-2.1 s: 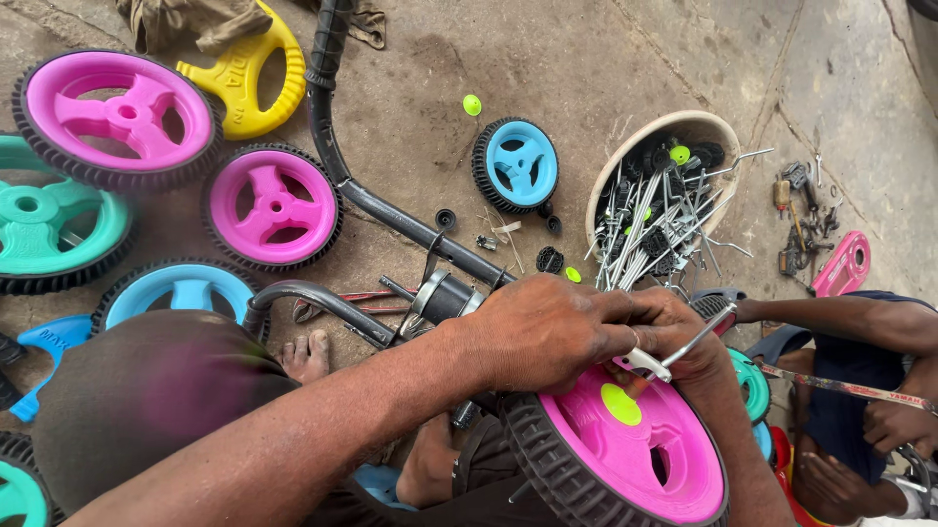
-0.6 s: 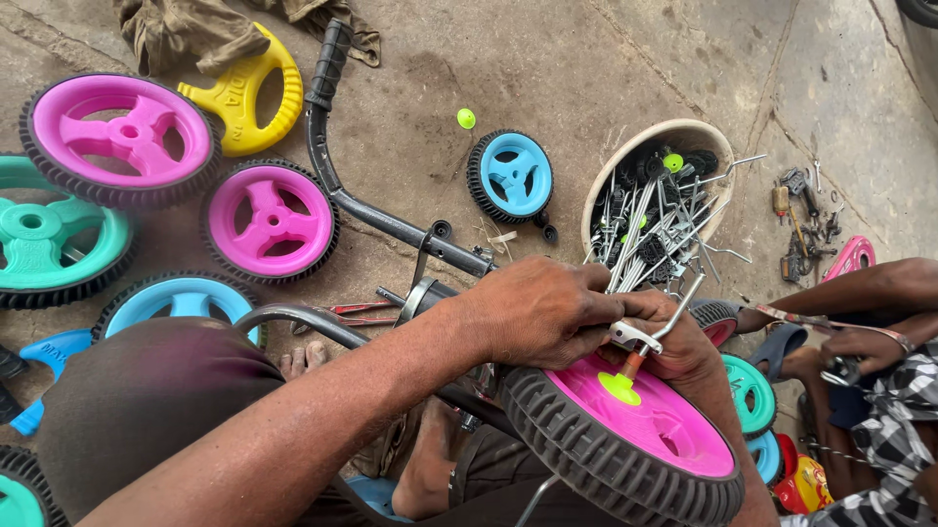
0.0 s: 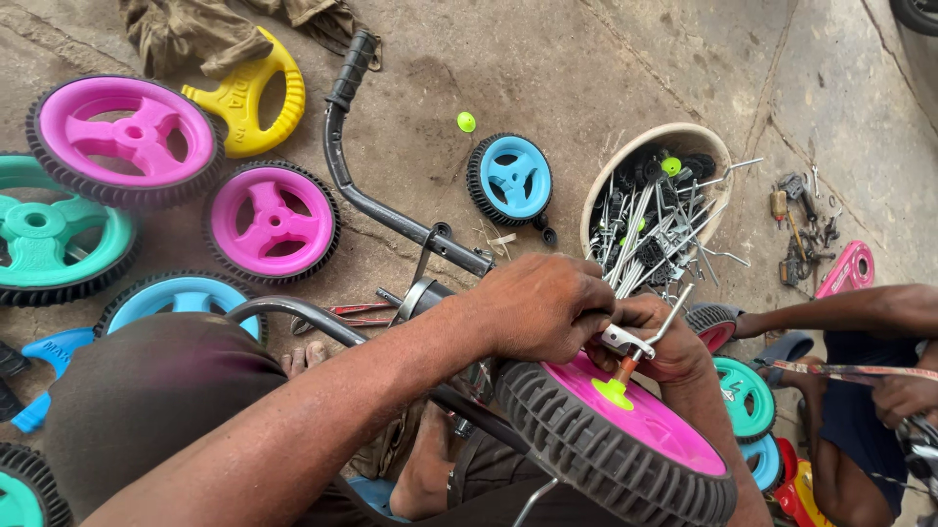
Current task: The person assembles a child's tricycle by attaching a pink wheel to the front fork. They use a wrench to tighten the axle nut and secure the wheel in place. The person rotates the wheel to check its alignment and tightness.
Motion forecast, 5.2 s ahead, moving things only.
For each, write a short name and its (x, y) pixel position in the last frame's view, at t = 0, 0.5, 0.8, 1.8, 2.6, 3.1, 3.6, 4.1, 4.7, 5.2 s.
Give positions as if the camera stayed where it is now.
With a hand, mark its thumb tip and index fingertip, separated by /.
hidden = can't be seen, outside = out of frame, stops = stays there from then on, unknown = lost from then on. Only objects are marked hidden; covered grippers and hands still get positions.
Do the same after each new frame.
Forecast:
black tricycle frame with handlebar and fork: (425, 303) (418, 300) (410, 302) (420, 307) (412, 321) (408, 324) (423, 324) (409, 333) (427, 313) (430, 302)
pink wheel with black tire and metal crank axle: (616, 416) (615, 410) (604, 412) (592, 432) (589, 442) (581, 443) (590, 451) (590, 443) (609, 428) (604, 414)
left hand: (599, 327)/(597, 317) (587, 335)/(603, 312) (581, 342)/(606, 316) (571, 374)/(589, 345) (550, 379)/(551, 349) (550, 376)/(554, 345) (560, 376)/(579, 340) (535, 407)/(554, 373) (549, 426)/(616, 393) (583, 378)/(593, 355)
right hand: (610, 330)/(597, 333) (608, 320)/(591, 316) (611, 320)/(583, 320) (608, 356)/(588, 357) (598, 354)/(584, 368) (593, 356)/(570, 374) (591, 362)/(561, 354) (662, 334)/(630, 323) (645, 417)/(655, 390) (647, 367)/(652, 345)

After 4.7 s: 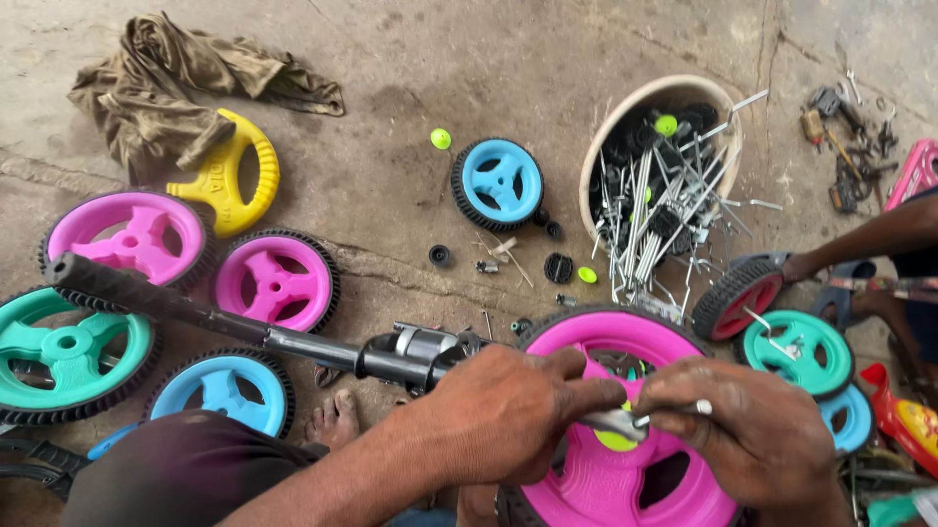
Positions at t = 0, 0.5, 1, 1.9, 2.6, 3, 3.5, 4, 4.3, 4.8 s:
black tricycle frame with handlebar and fork: (418, 356) (422, 342) (433, 305) (436, 247) (445, 229) (459, 218) (468, 209) (440, 243) (435, 253) (442, 234)
pink wheel with black tire and metal crank axle: (619, 430) (618, 414) (625, 385) (621, 351) (619, 343) (644, 311) (644, 312) (608, 361) (597, 375) (612, 355)
left hand: (560, 439)/(620, 392) (587, 382)/(595, 355) (587, 349)/(599, 319) (572, 283)/(552, 260) (577, 274)/(555, 248) (586, 235)/(588, 221) (588, 222)/(595, 214) (569, 292)/(556, 270) (564, 304)/(541, 282) (575, 301)/(553, 262)
right hand: (653, 413)/(655, 384) (651, 357)/(650, 333) (681, 312)/(654, 300) (622, 267)/(610, 268) (631, 251)/(607, 240) (661, 222)/(628, 207) (660, 215)/(637, 208) (623, 280)/(603, 276) (605, 300)/(591, 294) (662, 287)/(623, 267)

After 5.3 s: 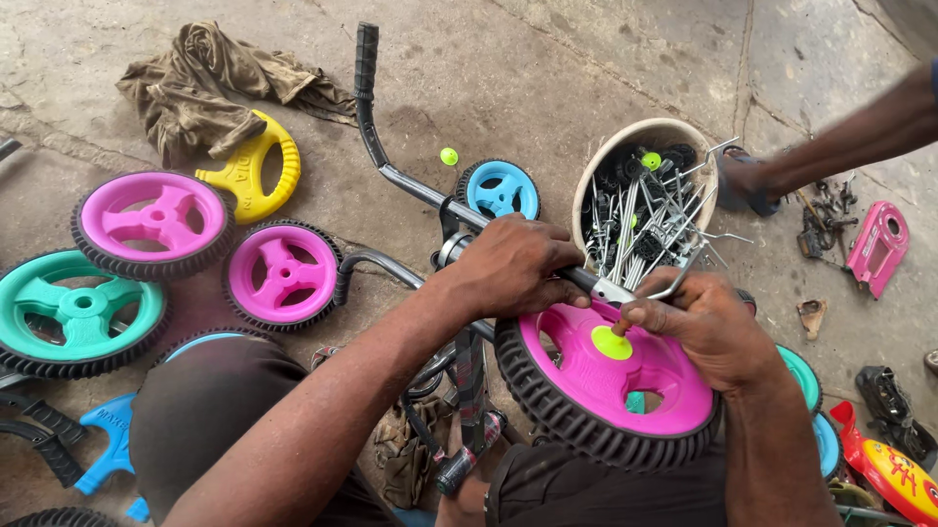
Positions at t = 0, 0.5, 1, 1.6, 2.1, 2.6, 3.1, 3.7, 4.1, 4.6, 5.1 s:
black tricycle frame with handlebar and fork: (456, 253) (456, 244) (446, 273) (440, 270) (436, 277) (448, 265) (477, 252) (485, 248) (473, 250) (474, 245) (473, 259)
pink wheel with black tire and metal crank axle: (610, 363) (605, 352) (594, 390) (586, 393) (580, 411) (599, 387) (625, 355) (624, 349) (614, 360) (629, 364) (629, 367)
left hand: (581, 310)/(569, 273) (577, 291)/(582, 262) (562, 314)/(578, 278) (548, 299)/(550, 283) (544, 331)/(547, 307) (564, 318)/(598, 293) (601, 290)/(623, 275) (600, 290)/(642, 264) (599, 297)/(630, 288) (615, 284)/(610, 281) (628, 296)/(608, 292)
right hand: (633, 312)/(631, 312) (628, 295)/(628, 297) (627, 343)/(606, 316) (592, 366)/(578, 316) (579, 367)/(588, 332) (614, 310)/(598, 305) (666, 314)/(659, 290) (652, 303)/(659, 286) (650, 317)/(649, 296) (638, 323)/(642, 303) (643, 326)/(647, 301)

